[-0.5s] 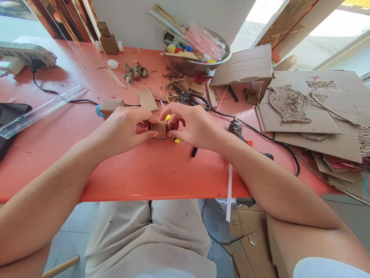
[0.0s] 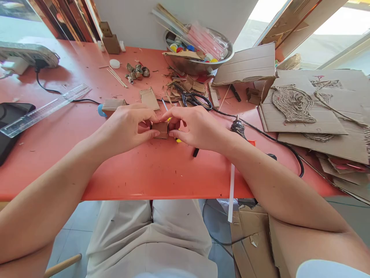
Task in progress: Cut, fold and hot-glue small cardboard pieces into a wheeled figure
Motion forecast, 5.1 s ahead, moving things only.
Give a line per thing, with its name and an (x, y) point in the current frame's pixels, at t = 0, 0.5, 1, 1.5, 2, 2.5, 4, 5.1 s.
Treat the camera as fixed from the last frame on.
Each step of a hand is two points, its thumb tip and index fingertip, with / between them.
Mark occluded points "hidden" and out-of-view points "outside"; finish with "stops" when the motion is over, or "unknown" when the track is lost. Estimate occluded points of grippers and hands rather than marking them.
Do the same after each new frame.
folded cardboard sleeve: (160, 130) (160, 127) (159, 128) (159, 127) (159, 128) (162, 118) (159, 110) (156, 112)
left hand: (157, 131)/(159, 128) (156, 132)/(166, 124) (163, 138)/(165, 130) (158, 134)/(163, 126) (156, 137)/(164, 126) (165, 131)/(163, 105) (155, 96)/(169, 100) (156, 95)/(166, 107)
right hand: (170, 133)/(158, 127) (163, 133)/(162, 128) (162, 135)/(162, 129) (163, 135)/(162, 126) (166, 134)/(157, 128) (163, 127)/(163, 117) (164, 114)/(162, 116) (161, 117)/(153, 116)

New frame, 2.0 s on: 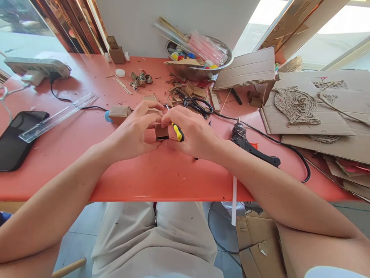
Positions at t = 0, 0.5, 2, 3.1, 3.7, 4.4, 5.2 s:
folded cardboard sleeve: (162, 132) (164, 123) (161, 116) (158, 117) (158, 117) (158, 112) (159, 115)
left hand: (159, 141)/(167, 130) (167, 135)/(165, 110) (158, 102)/(171, 106) (159, 101)/(168, 112) (159, 103)/(163, 113) (151, 95)/(164, 100) (148, 102)/(157, 105)
right hand: (168, 138)/(160, 132) (165, 131)/(165, 122) (166, 120)/(164, 121) (163, 122)/(156, 121) (164, 121)/(155, 123) (175, 108)/(160, 101) (161, 125)/(152, 110)

